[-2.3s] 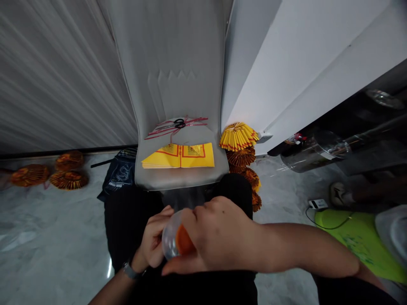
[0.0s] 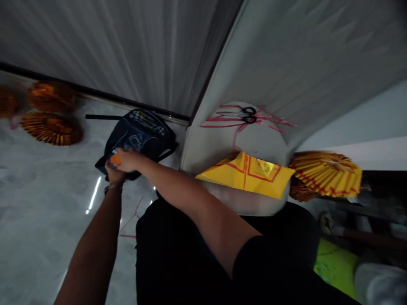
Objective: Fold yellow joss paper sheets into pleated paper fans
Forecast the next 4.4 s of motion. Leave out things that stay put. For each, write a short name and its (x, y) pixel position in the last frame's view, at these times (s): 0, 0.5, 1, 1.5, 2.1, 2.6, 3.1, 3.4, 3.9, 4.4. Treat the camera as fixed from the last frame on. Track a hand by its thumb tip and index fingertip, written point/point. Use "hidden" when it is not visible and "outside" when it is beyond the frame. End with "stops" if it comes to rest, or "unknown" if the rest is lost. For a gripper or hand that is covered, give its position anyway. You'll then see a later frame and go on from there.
clear plastic bottle with orange cap: (116, 159) (133, 166) stops
yellow joss paper stack tied with red string: (247, 174) (247, 174) (247, 174) (233, 166) (239, 171) (233, 169) (239, 174) (249, 168) (252, 177) (250, 175)
right hand: (114, 166)/(118, 153) (244, 180)/(228, 175) (278, 175)/(277, 161) (281, 178)/(279, 166) (272, 191)/(270, 178) (244, 191)/(240, 181) (254, 193)/(248, 189) (279, 196)/(274, 191) (290, 195)/(276, 195) (276, 196)/(266, 189)

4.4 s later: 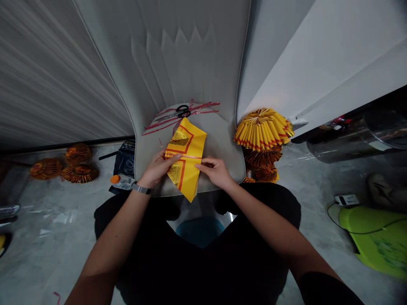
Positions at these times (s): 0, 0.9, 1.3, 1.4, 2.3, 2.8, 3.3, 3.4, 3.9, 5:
yellow joss paper stack tied with red string: (185, 158) (186, 158) (186, 157) (186, 157) (185, 157) (191, 162) (192, 160) (192, 160) (191, 156) (171, 162)
left hand: (184, 155)/(183, 152) (188, 160)/(184, 153) (188, 160)/(185, 153) (188, 160)/(184, 153) (187, 159)/(184, 154) (185, 161)/(185, 156) (186, 160)/(188, 157) (187, 161)/(188, 158) (188, 156)/(188, 151) (160, 147)/(166, 144)
right hand: (194, 166)/(196, 164) (198, 161)/(201, 159) (198, 160)/(200, 159) (198, 161)/(200, 160) (197, 164)/(202, 161) (197, 165)/(201, 158) (193, 163)/(195, 154) (192, 164)/(196, 157) (193, 157)/(195, 145) (177, 172)/(167, 172)

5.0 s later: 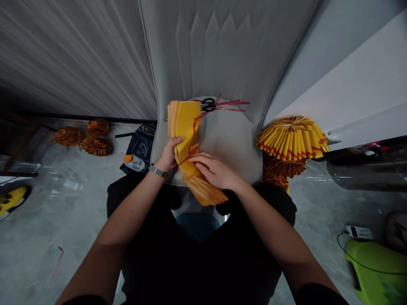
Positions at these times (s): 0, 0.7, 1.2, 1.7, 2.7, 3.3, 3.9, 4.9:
yellow joss paper stack tied with red string: (189, 152) (189, 153) (191, 155) (195, 147) (200, 143) (198, 141) stops
right hand: (196, 164)/(186, 162) (177, 168)/(185, 163) (181, 169)/(187, 168) (201, 158)/(202, 152) (215, 147)/(215, 148) (217, 146)/(217, 148) (212, 147)/(211, 149) (213, 145)/(213, 150)

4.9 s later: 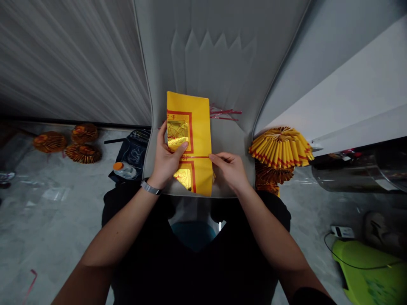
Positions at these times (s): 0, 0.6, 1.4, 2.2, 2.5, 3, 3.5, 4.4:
yellow joss paper stack tied with red string: (191, 151) (194, 152) (196, 176) (198, 177) (201, 157) stops
left hand: (188, 143)/(169, 120) (190, 147)/(176, 120) (192, 173)/(199, 148) (192, 173)/(188, 169) (188, 164)/(188, 153) (184, 162)/(184, 144) stops
right hand: (208, 155)/(208, 159) (206, 163)/(206, 158) (224, 152)/(225, 149) (219, 159)/(221, 157) (230, 148)/(231, 146) (210, 165)/(205, 159) (196, 174)/(194, 163) (198, 173)/(195, 158)

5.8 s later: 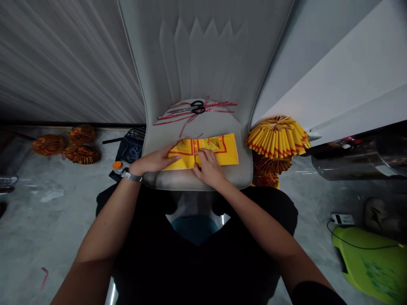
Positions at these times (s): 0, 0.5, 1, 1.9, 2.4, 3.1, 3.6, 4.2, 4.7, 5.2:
yellow joss paper stack tied with red string: (195, 152) (195, 152) (197, 156) (197, 144) (192, 151) (186, 143) stops
left hand: (182, 156)/(181, 142) (179, 155)/(180, 137) (188, 150)/(185, 149) (182, 152)/(184, 144) (182, 150)/(179, 143) (179, 141)/(179, 136) (185, 142)/(182, 137) (187, 143)/(184, 137) (182, 143)/(181, 137) (183, 144)/(181, 138)
right hand: (196, 164)/(194, 154) (199, 162)/(193, 151) (199, 172)/(202, 176) (220, 140)/(227, 136) (220, 141)/(228, 137) (190, 169)/(187, 167) (194, 156)/(199, 165) (197, 156)/(207, 163) (200, 152)/(199, 159) (194, 159)/(200, 164)

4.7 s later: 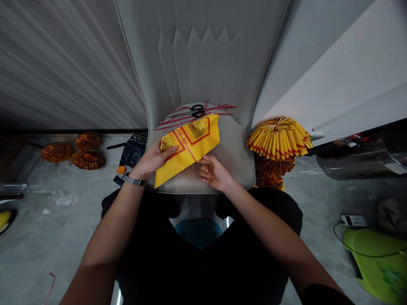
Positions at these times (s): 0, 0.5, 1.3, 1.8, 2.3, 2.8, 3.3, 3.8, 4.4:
yellow joss paper stack tied with red string: (188, 148) (189, 148) (193, 148) (192, 149) (190, 150) (190, 153) (193, 153) (191, 160) (194, 156)
left hand: (183, 147)/(182, 141) (183, 148)/(182, 142) (189, 149)/(187, 143) (187, 150)/(185, 144) (184, 151)/(183, 145) (185, 154)/(185, 145) (185, 154)/(184, 148) (189, 155)/(184, 148) (177, 159)/(178, 154)
right hand: (200, 155)/(200, 162) (194, 163)/(201, 167) (197, 159)/(206, 166) (196, 162)/(207, 169) (200, 158)/(204, 167) (193, 168)/(201, 169) (206, 156)/(211, 148) (199, 166)/(203, 156) (216, 164)/(220, 154)

